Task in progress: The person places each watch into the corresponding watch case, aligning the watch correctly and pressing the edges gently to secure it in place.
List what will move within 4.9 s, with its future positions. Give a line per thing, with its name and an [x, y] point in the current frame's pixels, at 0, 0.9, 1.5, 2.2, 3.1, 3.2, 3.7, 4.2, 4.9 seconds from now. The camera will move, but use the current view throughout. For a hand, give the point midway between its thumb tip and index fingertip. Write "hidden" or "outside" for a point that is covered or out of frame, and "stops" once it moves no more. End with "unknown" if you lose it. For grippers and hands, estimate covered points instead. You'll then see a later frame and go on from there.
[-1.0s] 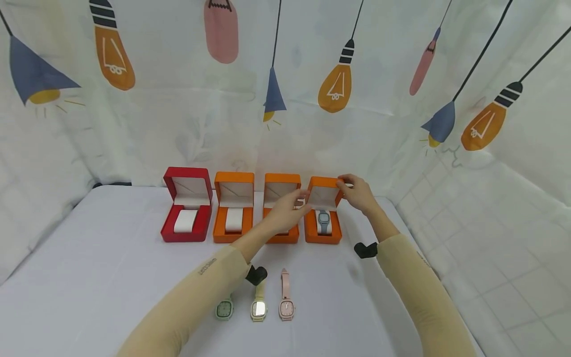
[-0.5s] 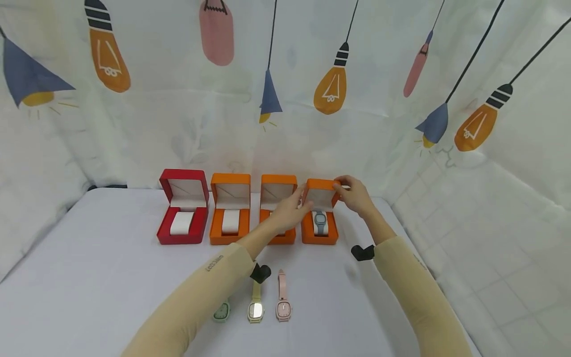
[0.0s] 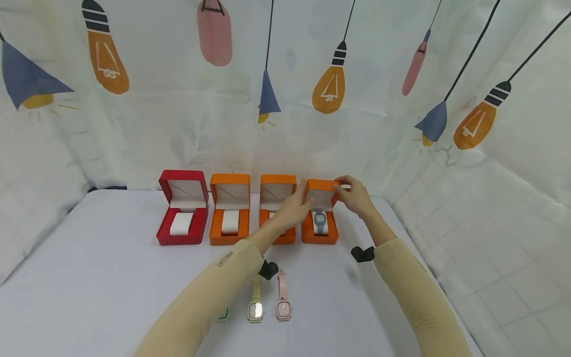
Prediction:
left hand: [302, 188] [304, 184] [308, 186] [310, 191] [312, 196] [312, 197] [312, 198] [311, 200] [312, 205]
right hand: [326, 184] [326, 187] [327, 189] [327, 192] [327, 196] [327, 197] [327, 199] [327, 201] [327, 205]

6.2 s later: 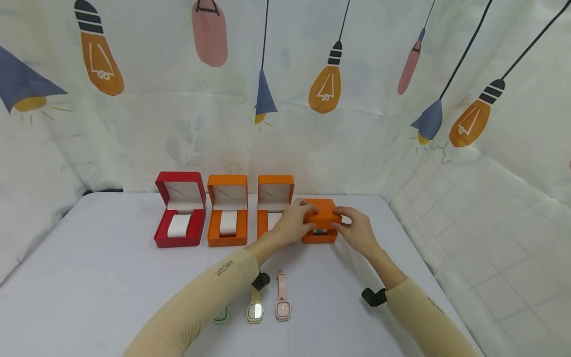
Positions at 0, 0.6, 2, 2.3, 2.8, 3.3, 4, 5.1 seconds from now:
left hand: [309, 221] [309, 226] [305, 229] [301, 230] [289, 232] [278, 237] [269, 258] [272, 297]
right hand: [325, 220] [325, 225] [327, 227] [327, 225] [322, 220] [306, 214] [279, 216] [268, 225]

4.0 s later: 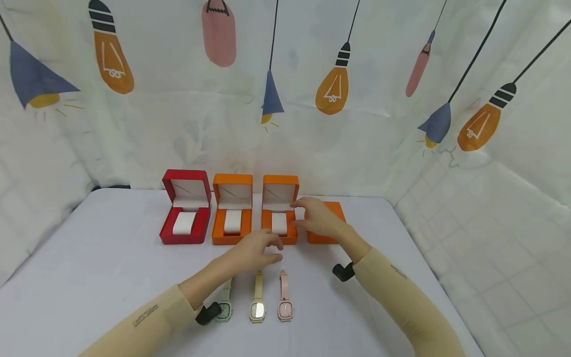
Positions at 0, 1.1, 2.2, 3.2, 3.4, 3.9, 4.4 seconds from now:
left hand: [273, 257] [275, 297] [275, 298] [278, 307] [279, 307] [280, 311] [280, 311]
right hand: [283, 216] [272, 224] [270, 226] [269, 221] [268, 220] [268, 218] [275, 216]

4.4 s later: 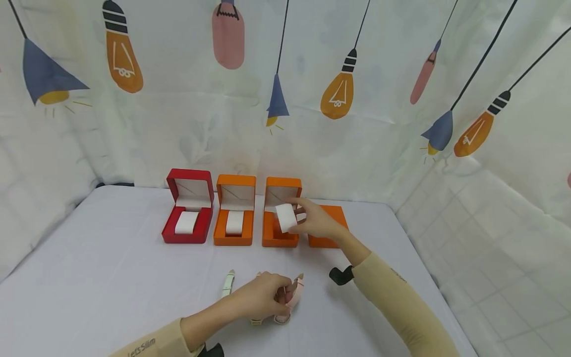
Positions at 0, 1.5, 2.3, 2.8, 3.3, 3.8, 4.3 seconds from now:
pink watch: [288, 306] [266, 257] [266, 249] [267, 247] [272, 249] [272, 245] [272, 243]
white watch cushion: [286, 217] [291, 231] [287, 241] stops
left hand: [281, 314] [258, 256] [257, 245] [259, 244] [263, 246] stops
right hand: [277, 218] [284, 232] [279, 243] [277, 243] [277, 243] stops

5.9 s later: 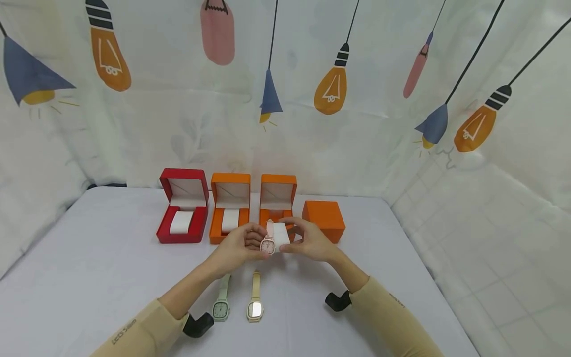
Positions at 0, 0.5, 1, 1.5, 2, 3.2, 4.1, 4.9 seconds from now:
pink watch: [268, 243] [267, 241] [266, 241] [267, 239] [266, 238] [265, 236] [261, 229] [265, 229]
left hand: [258, 248] [258, 245] [259, 247] [258, 245] [258, 244] [257, 241] [254, 235] [257, 230]

